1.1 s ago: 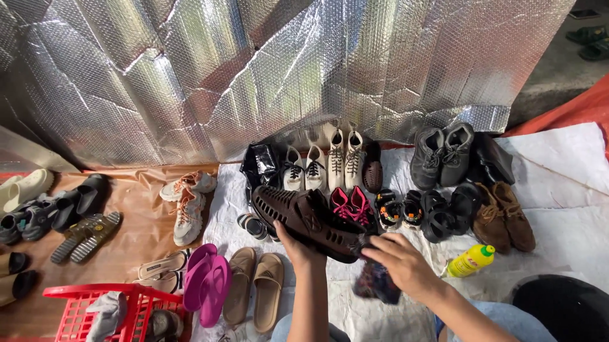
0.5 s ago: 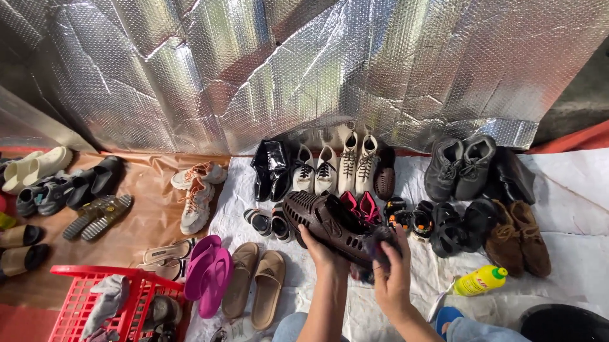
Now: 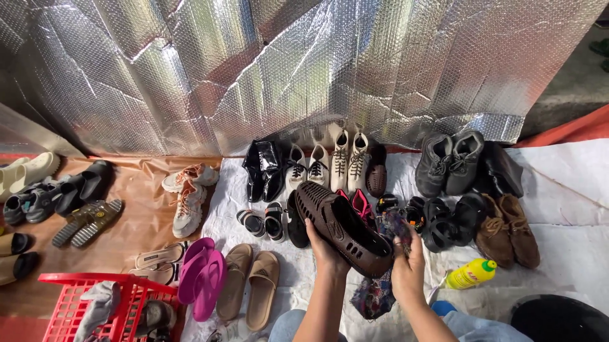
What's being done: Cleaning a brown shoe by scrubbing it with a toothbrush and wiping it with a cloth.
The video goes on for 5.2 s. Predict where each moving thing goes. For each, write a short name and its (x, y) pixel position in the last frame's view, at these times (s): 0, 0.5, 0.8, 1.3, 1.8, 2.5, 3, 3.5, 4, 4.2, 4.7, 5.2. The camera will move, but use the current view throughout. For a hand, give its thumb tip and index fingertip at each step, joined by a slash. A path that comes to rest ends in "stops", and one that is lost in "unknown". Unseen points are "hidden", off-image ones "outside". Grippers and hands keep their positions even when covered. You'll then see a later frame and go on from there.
brown perforated slip-on shoe: (343, 229) (335, 225) (345, 230) (362, 220) (359, 213) (378, 233) (346, 220) (363, 226) (324, 210) (320, 213) (346, 228) (355, 237)
dark patterned cloth: (383, 274) (387, 275) (389, 284) (388, 294) (381, 270) (404, 185) (366, 266) (391, 200) (362, 289) (359, 285) (402, 243) (366, 190)
left hand: (308, 221)/(333, 205) (302, 214)/(336, 197) (314, 213)/(346, 201) (332, 208)/(327, 193) (366, 229)/(336, 204) (373, 237)/(365, 211) (335, 221)/(332, 220) (356, 228)/(346, 204) (315, 213)/(315, 207) (306, 211)/(307, 202) (316, 213)/(335, 205) (332, 222)/(349, 212)
right hand: (398, 240)/(403, 222) (388, 245)/(375, 233) (375, 283)/(377, 237) (382, 265)/(387, 231) (367, 267)/(389, 234) (401, 200)/(414, 173) (384, 264)/(362, 244) (398, 201)/(383, 175) (373, 267)/(344, 256) (376, 284)/(353, 278) (404, 230)/(391, 191) (380, 195)/(348, 178)

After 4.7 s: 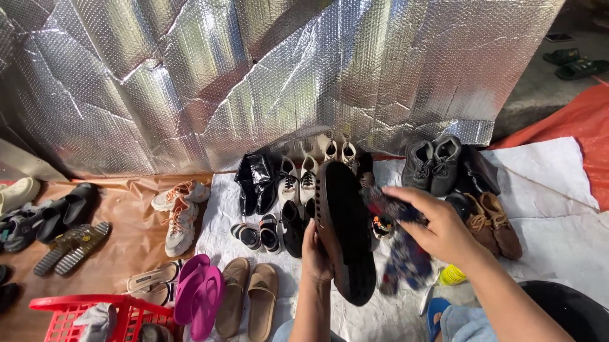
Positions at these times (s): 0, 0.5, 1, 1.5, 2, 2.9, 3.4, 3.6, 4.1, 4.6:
brown perforated slip-on shoe: (344, 231) (354, 239) (358, 241) (323, 223) (302, 222) (300, 222) (301, 223) (316, 223) (370, 247) (333, 233)
dark patterned cloth: (400, 237) (363, 191) (390, 211) (372, 265) (368, 286) (346, 270) (380, 264) (382, 267) (402, 209) (380, 279)
left hand: (315, 219)/(332, 210) (331, 226)/(346, 216) (336, 228)/(354, 220) (293, 219)/(316, 203) (274, 226)/(285, 209) (273, 222)/(285, 207) (271, 221)/(290, 206) (282, 220)/(306, 199) (346, 230)/(368, 225) (304, 225)/(323, 207)
right hand: (401, 226)/(386, 190) (376, 195)/(347, 180) (381, 183)/(386, 161) (359, 245)/(358, 223) (364, 277)/(361, 249) (372, 268)/(342, 264) (393, 259)/(373, 236) (378, 251)/(375, 227) (396, 214)/(393, 203) (370, 254)/(362, 250)

